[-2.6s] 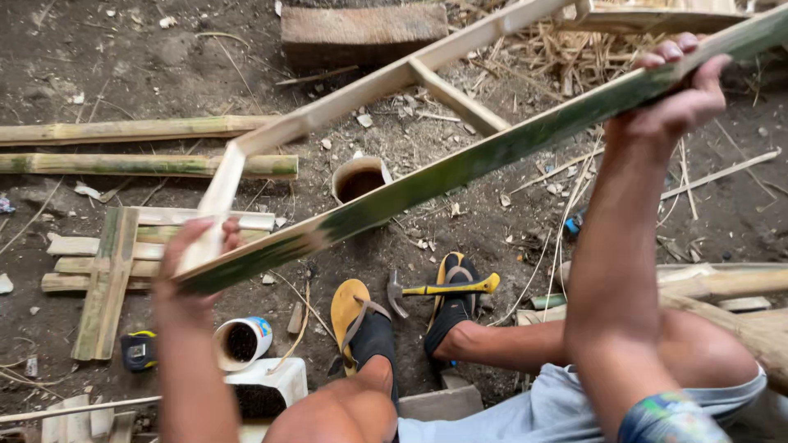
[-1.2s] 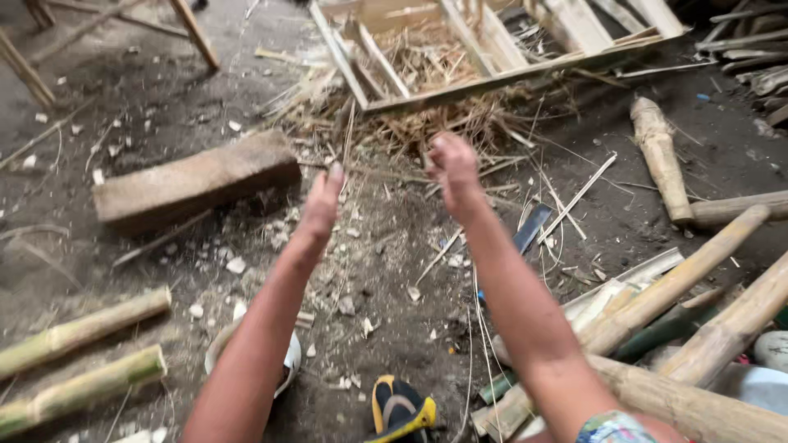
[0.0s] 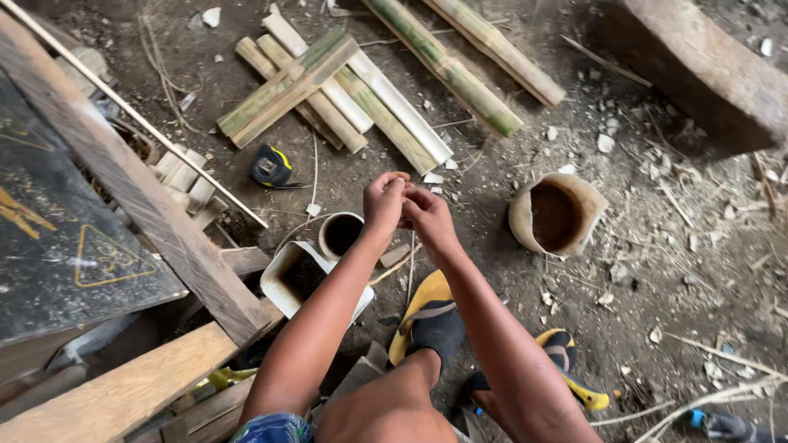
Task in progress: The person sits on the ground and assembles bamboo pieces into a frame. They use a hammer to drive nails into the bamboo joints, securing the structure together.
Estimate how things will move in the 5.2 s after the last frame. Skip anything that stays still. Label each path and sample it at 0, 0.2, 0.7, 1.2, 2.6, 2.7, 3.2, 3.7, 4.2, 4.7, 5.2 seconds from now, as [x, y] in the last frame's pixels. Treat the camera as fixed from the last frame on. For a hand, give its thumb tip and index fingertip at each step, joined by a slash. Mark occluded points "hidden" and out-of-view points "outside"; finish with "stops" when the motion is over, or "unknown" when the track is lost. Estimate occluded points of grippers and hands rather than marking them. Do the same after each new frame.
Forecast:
long tan bamboo slat: [495, 47] [495, 47] [495, 47] [495, 47] [495, 47] [495, 47] outside [380, 52] [368, 56] [374, 72] [412, 83]
long green bamboo slat: [441, 62] [441, 62] [441, 62] [385, 36] [407, 21] [408, 20] [421, 22] stops
long white-faced bamboo slat: hidden hidden hidden hidden hidden hidden hidden hidden hidden [387, 106] [410, 75]
short tan bamboo slat: [298, 94] [298, 94] [298, 94] [298, 94] [298, 94] [298, 94] [298, 94] [298, 94] [275, 93] [326, 113] [501, 194]
left hand: [398, 181]/[406, 178] [396, 170]/[405, 168] [416, 160]/[421, 160] [446, 145]/[449, 145] [430, 145]/[433, 148] [429, 145]/[432, 147] [434, 128]/[437, 135] [420, 141]/[421, 144] [317, 114]/[306, 92] [329, 136]/[319, 129] [457, 171]/[474, 194]
right hand: [401, 200]/[395, 198] [417, 180]/[412, 177] [433, 159]/[433, 154] [460, 137]/[472, 119] [462, 136]/[473, 108] [458, 132]/[473, 112] [493, 102]/[500, 91] [447, 201]/[460, 183] [453, 192]/[468, 158] [454, 189]/[462, 155] [517, 223]/[528, 210]

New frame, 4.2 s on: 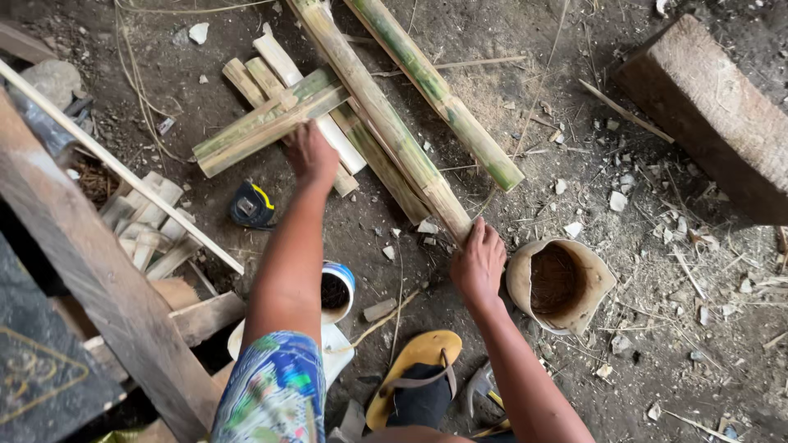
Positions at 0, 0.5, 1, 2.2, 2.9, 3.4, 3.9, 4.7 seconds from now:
long tan bamboo slat: [376, 108] [384, 118] [426, 133] [373, 105] [389, 208] [213, 127] [346, 272] [385, 337]
long white-faced bamboo slat: hidden [394, 161] [389, 111] stops
short tan bamboo slat: [273, 132] [326, 160] [516, 322] outside outside outside outside hidden
left hand: [322, 146]/[313, 122] [332, 175]/[322, 164] [467, 232]/[483, 258] [468, 259]/[487, 249] outside [572, 393]/[564, 382] outside outside
right hand: [460, 251]/[481, 217] [462, 249]/[475, 213] [526, 326]/[541, 313] [554, 415]/[576, 378] outside outside outside outside/[583, 429]

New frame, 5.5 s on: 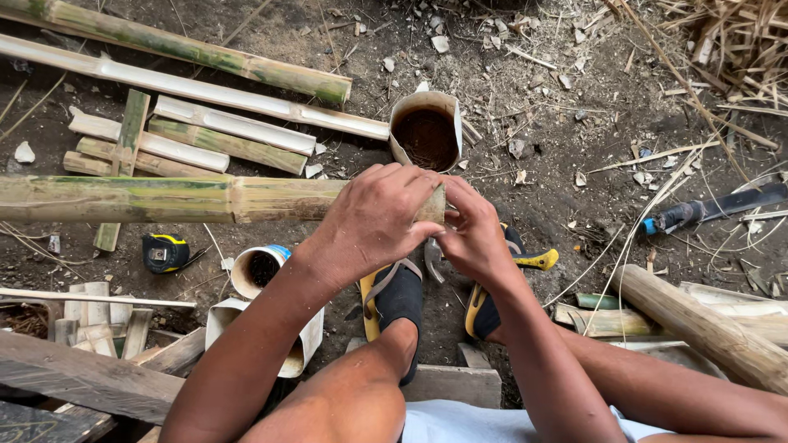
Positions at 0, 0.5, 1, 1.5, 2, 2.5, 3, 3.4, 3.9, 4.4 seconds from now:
yellow and black claw hammer: [515, 260] [515, 260] [515, 260] [515, 260] [482, 266] [538, 227] [582, 264] [640, 266] [513, 177] [462, 178]
long tan bamboo slat: [185, 199] [189, 203] [162, 187] [153, 192] [147, 194] [147, 189] [146, 191] [148, 191] [149, 206] [182, 215]
short tan bamboo slat: hidden hidden hidden [423, 216] [425, 227] [426, 225] [426, 225] [426, 225] [421, 240] [447, 264]
small metal nail: hidden hidden hidden [440, 123] [429, 141] [450, 158] [450, 165] [452, 171] hidden hidden
left hand: [436, 232]/[435, 183] [436, 237]/[434, 183] [435, 196]/[438, 178] [440, 162]/[437, 118] [435, 156]/[433, 137] [455, 165]/[450, 154] [453, 175]/[451, 164] [454, 178]/[453, 169] [454, 227]/[448, 166] [434, 252]/[435, 193]
right hand: [431, 224]/[420, 180] [457, 176]/[448, 139] [410, 150]/[410, 151] [455, 127]/[447, 116] [464, 265]/[478, 245] [532, 242]/[533, 234] [586, 339]/[574, 308] [640, 380]/[619, 355] [470, 250]/[491, 223] [435, 238]/[437, 202]

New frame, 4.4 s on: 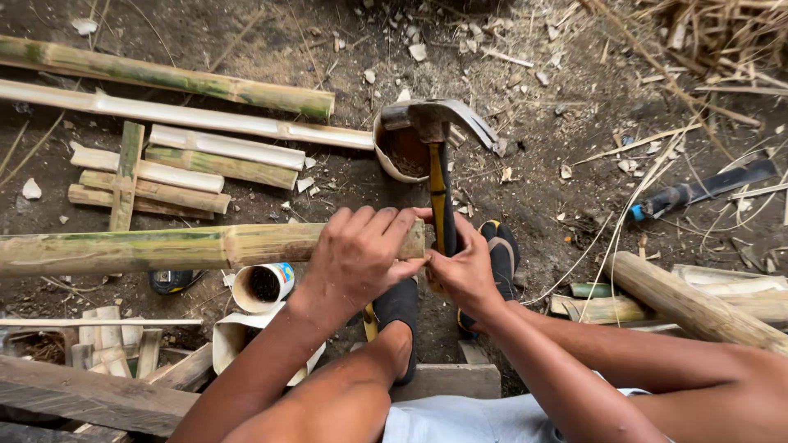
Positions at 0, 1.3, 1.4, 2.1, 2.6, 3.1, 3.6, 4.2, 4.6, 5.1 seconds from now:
yellow and black claw hammer: [441, 191] [530, 251] [689, 304] [504, 235] [615, 234] [620, 242] [479, 258] [480, 268] stops
long tan bamboo slat: [179, 249] [143, 237] [145, 238] [152, 235] [152, 232] [169, 229] [165, 236] [152, 236] [150, 232] [144, 249]
short tan bamboo slat: [432, 273] [401, 257] [399, 262] [399, 257] [398, 257] [402, 254] [403, 237] [398, 236] [394, 236] [409, 259]
small metal nail: hidden hidden hidden hidden hidden hidden hidden hidden [413, 132] [420, 176]
left hand: [418, 263]/[412, 208] [435, 240]/[381, 213] [436, 239]/[381, 213] [431, 236]/[376, 213] [432, 234]/[380, 195] [432, 237]/[382, 191] [413, 188]/[385, 215] [380, 180]/[375, 182] [394, 178]/[391, 155] [414, 182]/[416, 164]
right hand: [420, 249]/[421, 215] [560, 325]/[569, 329] [647, 412]/[622, 388] [535, 293]/[544, 302] [611, 332]/[593, 337] [567, 319]/[553, 314] [485, 268]/[505, 265] [399, 174]/[407, 172] [421, 132]/[418, 124] [424, 168]/[419, 178]

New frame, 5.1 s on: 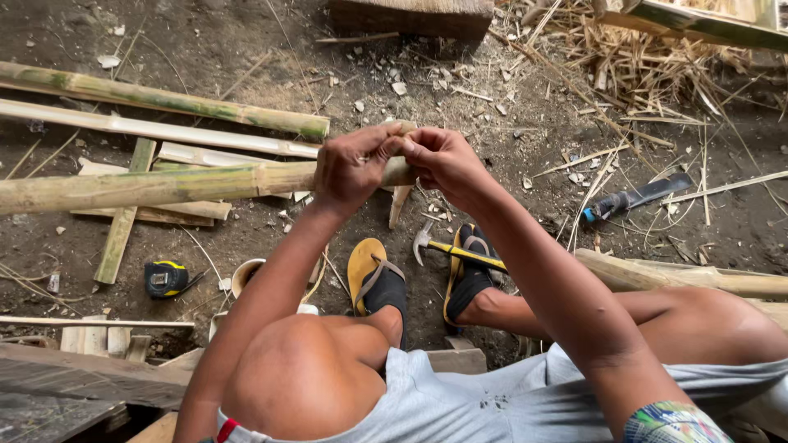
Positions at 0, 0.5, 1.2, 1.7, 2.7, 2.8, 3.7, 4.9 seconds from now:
yellow and black claw hammer: [465, 255] [456, 253] [475, 174] [478, 180] [484, 170] [518, 161] [623, 130] hidden
long tan bamboo slat: [191, 186] [182, 187] [179, 183] [178, 183] [172, 172] [177, 180] [177, 187] [44, 187]
short tan bamboo slat: [398, 206] [394, 200] [402, 200] [402, 199] [391, 198] [397, 210] [391, 215] [317, 186]
small metal nail: [404, 141] [399, 144] [415, 148] [417, 154] [409, 158] [408, 159] [404, 165] hidden
left hand: [400, 140]/[401, 129] [398, 148]/[399, 143] [414, 153]/[416, 148] [415, 160]/[415, 154] [408, 187]/[398, 160] [412, 188]/[396, 165] [410, 194]/[377, 170] [84, 220]/[75, 213]
right hand: [406, 138]/[402, 149] [461, 272]/[470, 248] [494, 219]/[480, 231] [493, 228]/[496, 230] [506, 206]/[518, 220] [549, 228]/[541, 244] [593, 211]/[563, 224] [182, 199]/[165, 161]

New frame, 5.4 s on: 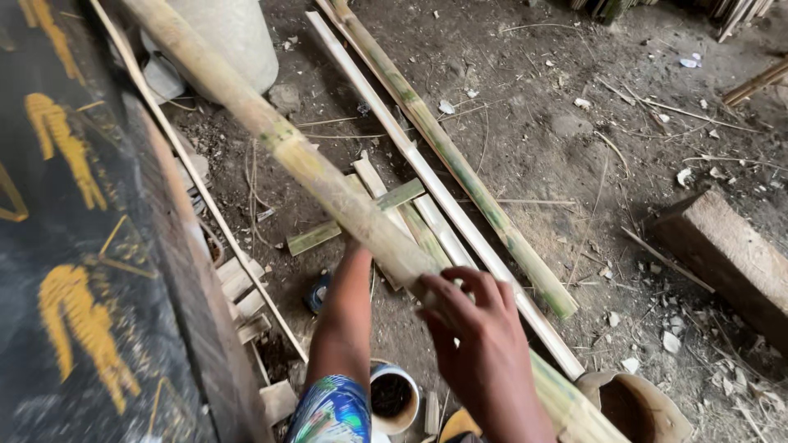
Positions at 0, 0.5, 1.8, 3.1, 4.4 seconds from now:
long tan bamboo slat: [351, 209] [377, 234] outside outside outside
short green bamboo slat: [335, 226] [342, 229] outside outside outside
left hand: [371, 210]/[364, 208] [358, 203]/[344, 192] [653, 418]/[662, 408] outside outside
right hand: [424, 310]/[422, 277] [428, 300]/[432, 254] outside outside outside

